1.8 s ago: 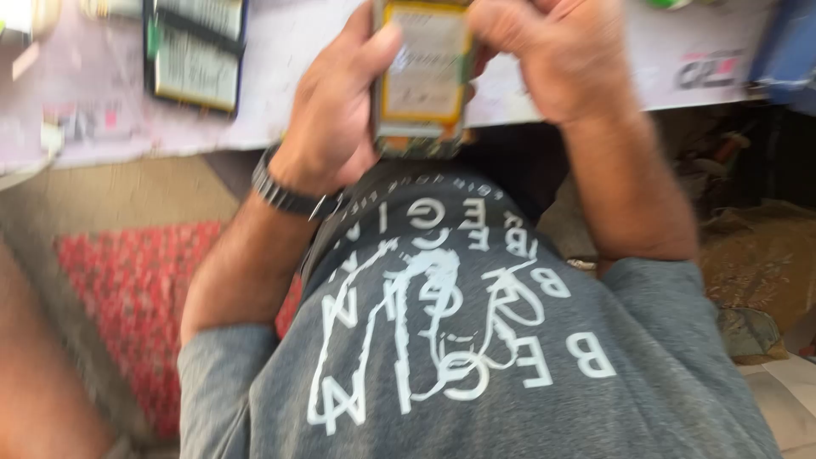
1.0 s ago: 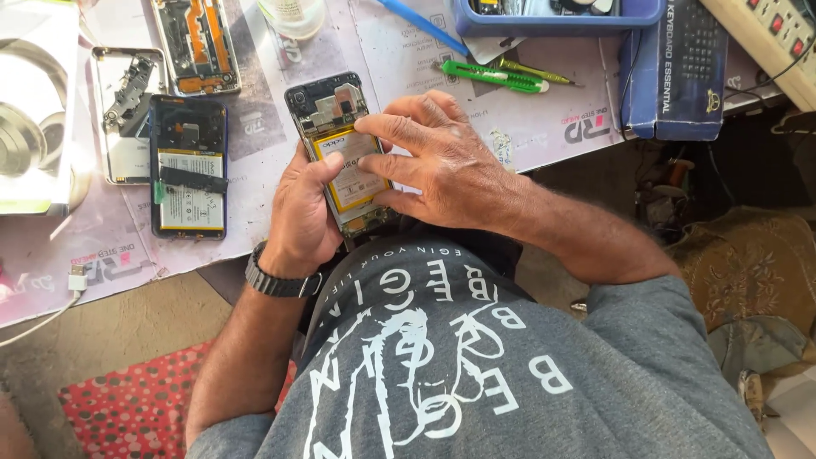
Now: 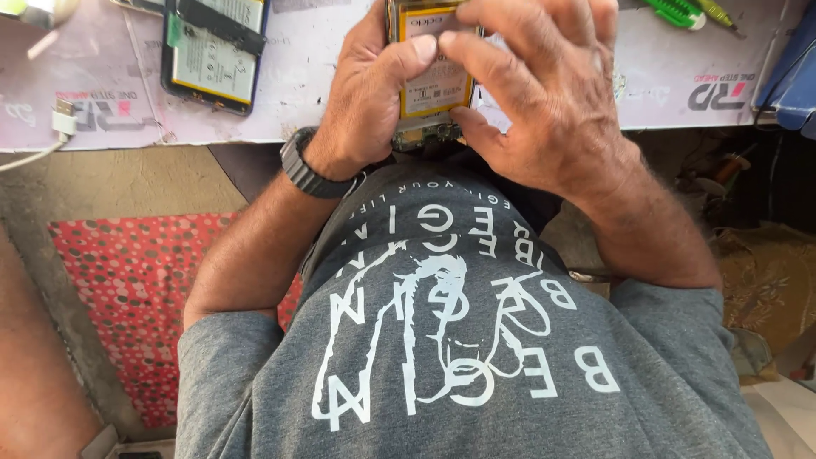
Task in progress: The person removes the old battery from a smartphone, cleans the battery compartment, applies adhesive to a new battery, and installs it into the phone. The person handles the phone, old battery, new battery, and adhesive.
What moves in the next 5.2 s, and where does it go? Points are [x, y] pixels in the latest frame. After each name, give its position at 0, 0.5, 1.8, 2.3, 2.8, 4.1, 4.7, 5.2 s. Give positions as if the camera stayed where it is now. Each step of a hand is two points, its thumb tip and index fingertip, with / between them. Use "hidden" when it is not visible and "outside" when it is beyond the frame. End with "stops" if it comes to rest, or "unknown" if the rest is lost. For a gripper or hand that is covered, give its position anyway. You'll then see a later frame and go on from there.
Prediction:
yellow-edged Oppo battery: [433, 61] [429, 69] [432, 69] [434, 69] [425, 54] [434, 66] [429, 77] [447, 67]
left hand: [422, 48]/[440, 9] [412, 58]/[444, 25] [413, 53]/outside [412, 62]/[443, 4] [401, 49]/[444, 9] [393, 53]/[442, 2] [383, 47]/[441, 2] [397, 59]/[435, 14]
right hand: [480, 112]/[460, 53] [471, 112]/[482, 27] [449, 108]/outside [448, 110]/outside [450, 94]/[497, 39] [476, 67]/[493, 73] [467, 77]/[483, 82] [499, 57]/[497, 79]

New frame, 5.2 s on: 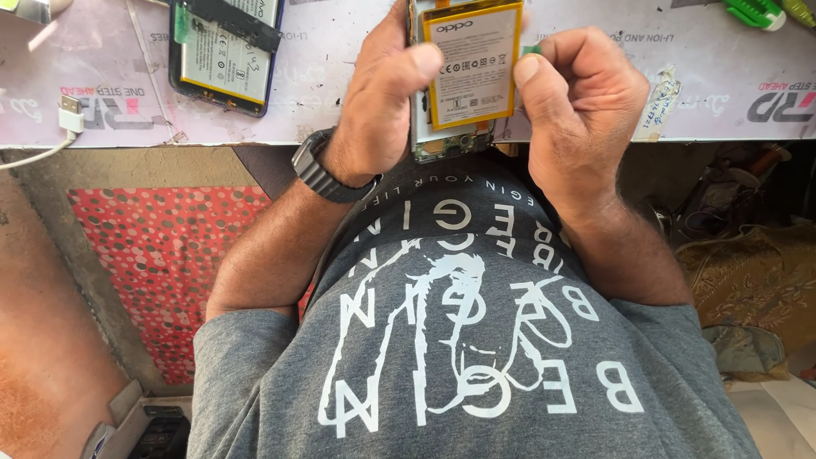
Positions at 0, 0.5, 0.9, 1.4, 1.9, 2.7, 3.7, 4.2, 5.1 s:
opened smartphone chassis: [449, 61] [460, 58] [460, 56] [463, 57] [450, 53] [458, 43] [465, 42] [446, 42] [453, 44]
yellow-edged Oppo battery: [472, 66] [460, 69] [459, 67] [463, 67] [492, 78] [561, 75] [601, 60] [651, 22] [646, 22]
left hand: [418, 63]/[462, 7] [444, 77]/outside [444, 76]/outside [446, 76]/outside [398, 46]/[474, 3] outside [442, 1]/[510, 1] outside outside
right hand: [531, 58]/[527, 81] [514, 67]/[514, 87] [509, 71]/[515, 87] [514, 74]/[517, 83] [551, 95]/[552, 99] [620, 94]/[620, 99] [658, 95]/[658, 86] [719, 58]/[711, 68] [703, 68]/[694, 70]

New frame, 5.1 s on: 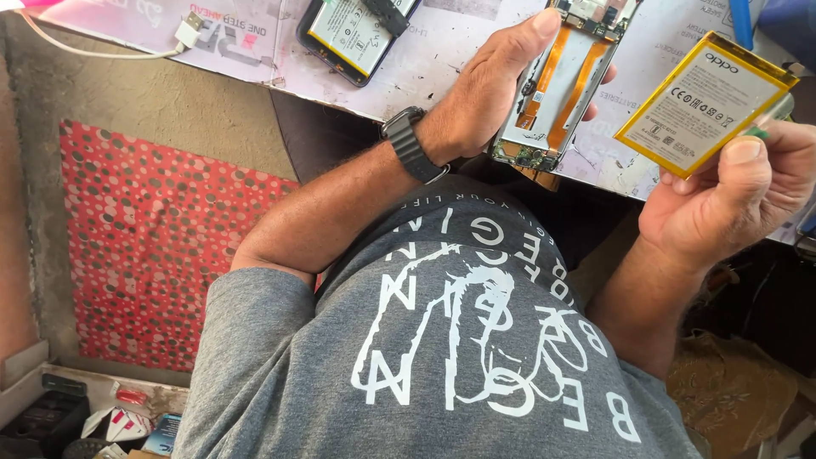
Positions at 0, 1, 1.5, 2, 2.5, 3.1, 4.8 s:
opened smartphone chassis: [564, 77] [559, 113] [559, 97] [566, 79] [583, 83] [620, 74] [620, 74]
yellow-edged Oppo battery: [705, 105] outside hidden hidden hidden hidden hidden
white Vivo battery with green tab: [358, 26] [358, 26] [358, 26] [358, 26] [358, 26] [358, 26] [374, 19]
left hand: [541, 29]/[602, 46] [590, 68]/[575, 75] [599, 81]/[591, 61] [592, 78]/[592, 56] [583, 61]/[577, 43] [538, 51]/[536, 14] [385, 54]/outside
right hand: [746, 148]/[733, 149] outside unknown

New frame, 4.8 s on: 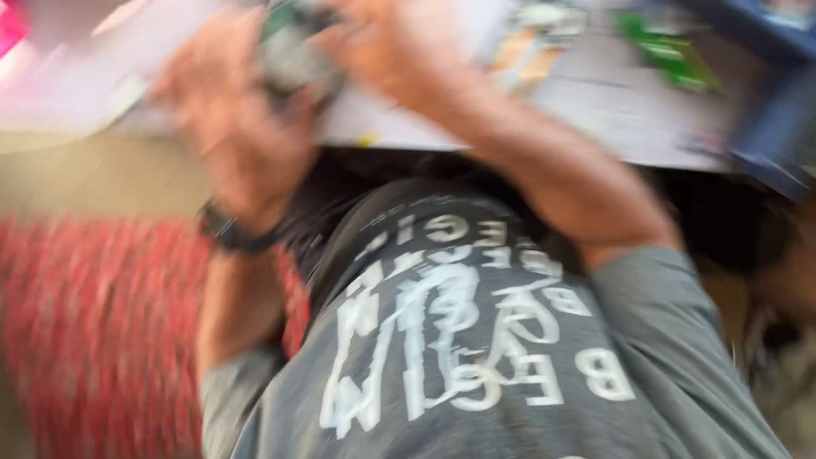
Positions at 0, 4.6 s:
left hand: [315, 84]/[251, 24] [468, 130]/[478, 82]

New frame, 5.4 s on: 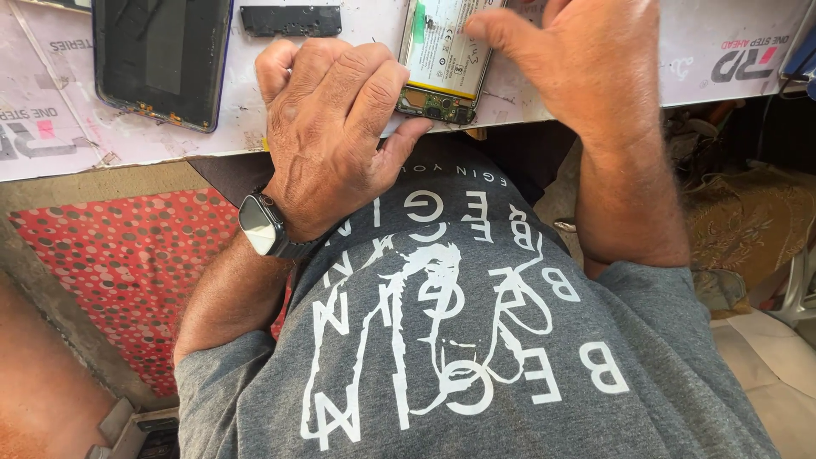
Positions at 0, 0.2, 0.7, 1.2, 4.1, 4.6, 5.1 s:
yellow-edged Oppo battery: hidden hidden hidden hidden hidden [334, 15] [411, 14]
white Vivo battery with green tab: [449, 43] [450, 42] [462, 42] [472, 54] [586, 104] [586, 104] hidden
left hand: [411, 126]/[395, 75] [413, 128]/[397, 74] [425, 89]/[404, 33] [428, 22]/[406, 44] unknown
right hand: [487, 25]/[529, 33] [497, 21]/[539, 30] [500, 37]/[539, 42] [506, 46]/[544, 67] [499, 63]/outside outside outside

